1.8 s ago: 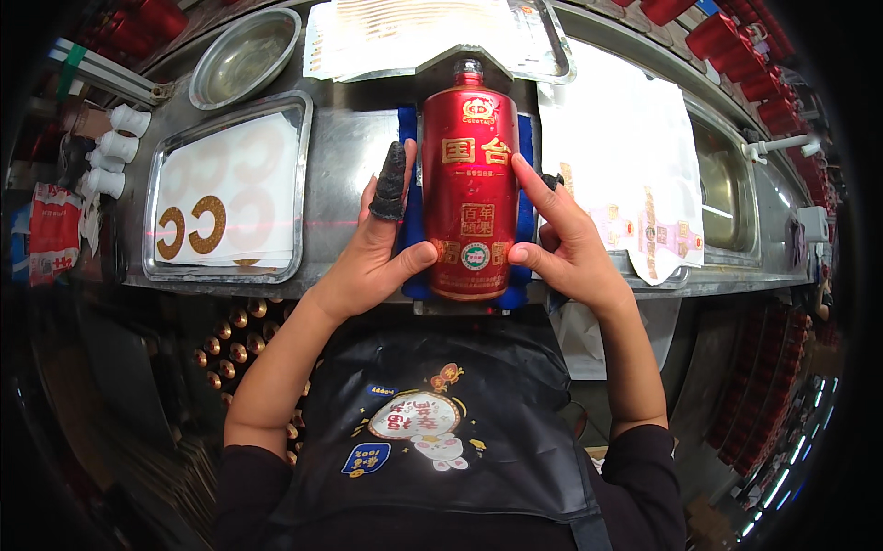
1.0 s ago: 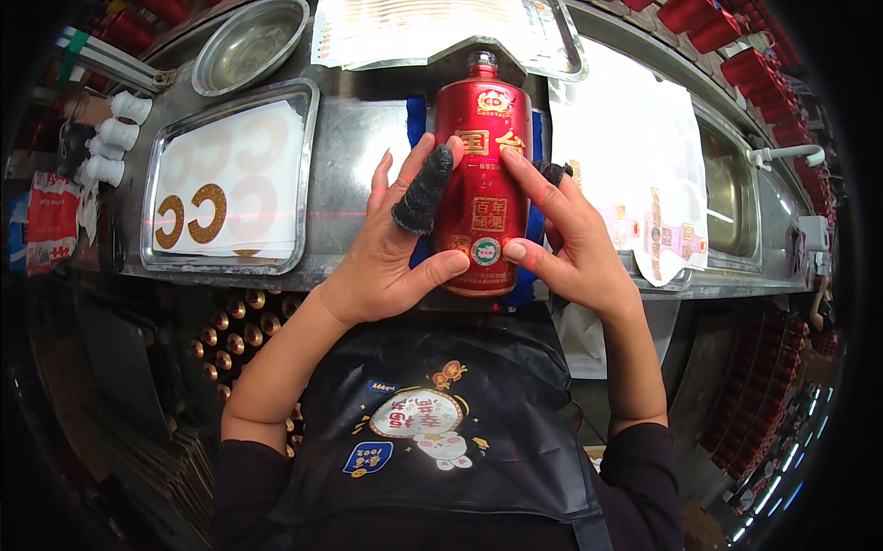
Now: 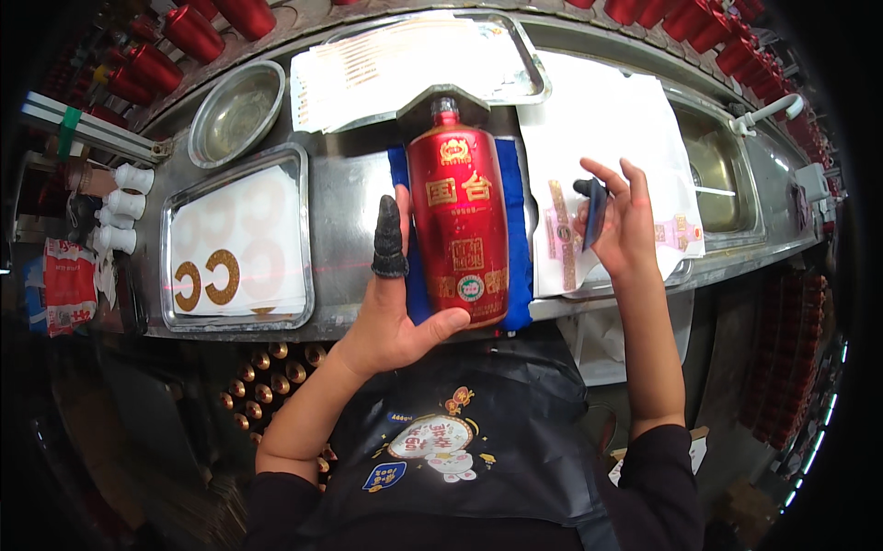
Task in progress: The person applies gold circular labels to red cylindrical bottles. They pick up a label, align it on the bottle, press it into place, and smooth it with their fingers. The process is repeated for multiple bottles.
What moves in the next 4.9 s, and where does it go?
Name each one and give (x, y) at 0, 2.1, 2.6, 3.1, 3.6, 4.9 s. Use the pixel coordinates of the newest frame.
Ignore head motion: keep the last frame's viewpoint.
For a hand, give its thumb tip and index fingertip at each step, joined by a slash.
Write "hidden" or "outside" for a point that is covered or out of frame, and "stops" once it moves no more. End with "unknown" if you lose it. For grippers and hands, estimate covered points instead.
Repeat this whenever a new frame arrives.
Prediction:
dark blue scraper: (595, 216) (488, 305) (487, 331) (538, 267) (508, 307) (503, 317)
left hand: (465, 318)/(405, 200) (425, 326)/(379, 219) (488, 320)/(406, 208) (481, 328)/(409, 208) (484, 317)/(420, 218) (484, 309)/(445, 220)
right hand: (600, 168)/(574, 158) (498, 360)/(495, 363) (479, 316)/(492, 289) (536, 262)/(550, 252) (504, 317)/(523, 307) (495, 331)/(489, 328)

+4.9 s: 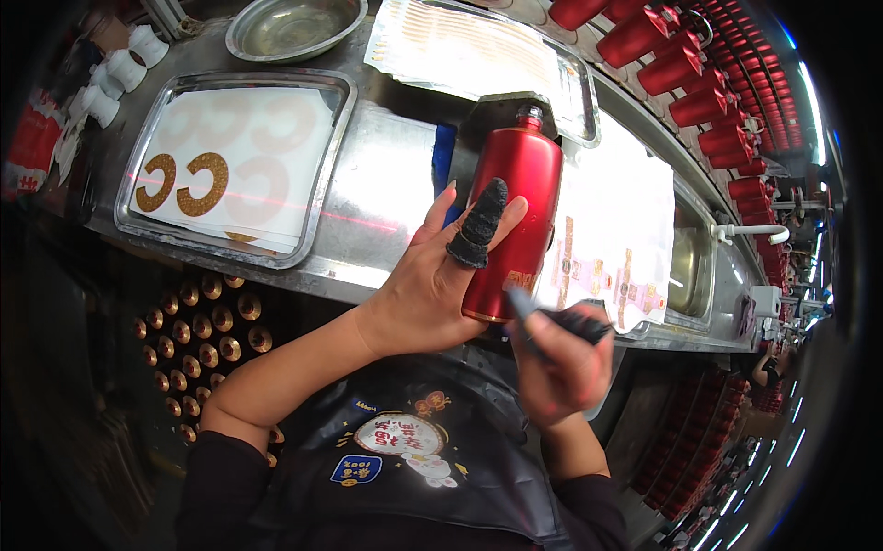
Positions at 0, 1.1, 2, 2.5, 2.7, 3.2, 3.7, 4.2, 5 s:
red bottle with gold lettering: (515, 218) (508, 222) (510, 228) (513, 231) (499, 272) (208, 517) (355, 516) (377, 469) hidden
dark blue scraper: (527, 311) (550, 253) (534, 166) hidden hidden hidden hidden hidden hidden
left hand: (498, 301)/(521, 203) (496, 332)/(472, 201) (474, 150)/(464, 171) (554, 98)/(521, 100) (534, 116)/(504, 101) (214, 542)/(206, 548) (349, 533)/(355, 537) (376, 478)/(380, 478) (124, 151)/(132, 155)
right hand: (509, 324)/(517, 317) (542, 242)/(562, 223) (551, 179)/(566, 175) (494, 309)/(560, 234) (471, 352)/(553, 254) (357, 313)/(320, 298) (426, 203)/(427, 187) (440, 190)/(440, 174) (458, 312)/(449, 291)

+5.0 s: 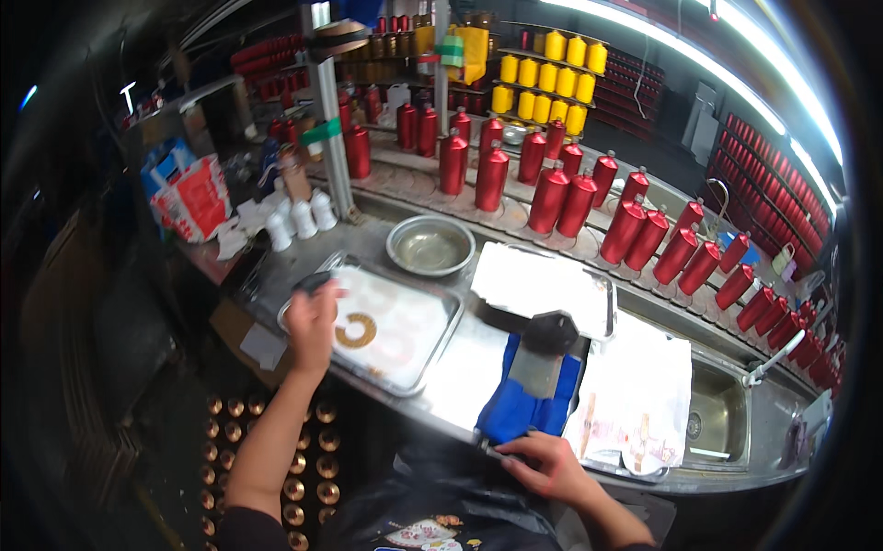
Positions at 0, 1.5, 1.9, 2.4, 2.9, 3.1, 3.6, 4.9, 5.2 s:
dark blue scraper: hidden (564, 264) (572, 231) (603, 243) (584, 282) hidden hidden hidden hidden
plain red bottle: (491, 179) (478, 196) (423, 178) (446, 184) (426, 202) (407, 226) (388, 242) (392, 269) (392, 269)
gold C-shaped label: (356, 329) (356, 329) (356, 329) (356, 329) (356, 329) (356, 329) (356, 329) (356, 329) (321, 261)
left hand: (325, 294)/(327, 300) (492, 166)/(480, 171) (445, 142)/(421, 139) (456, 157)/(443, 162) (395, 179)/(408, 182) (381, 197)/(398, 200) (349, 217)/(386, 228) (321, 302)/(316, 291) (312, 282)/(305, 265)
right hand: (509, 464)/(505, 451) (554, 232)/(581, 209) (558, 204)/(584, 202) (588, 217)/(612, 215) (579, 246)/(597, 230) (492, 265)/(512, 240) (395, 281)/(402, 281) (452, 332)/(467, 320) (455, 339)/(468, 325)

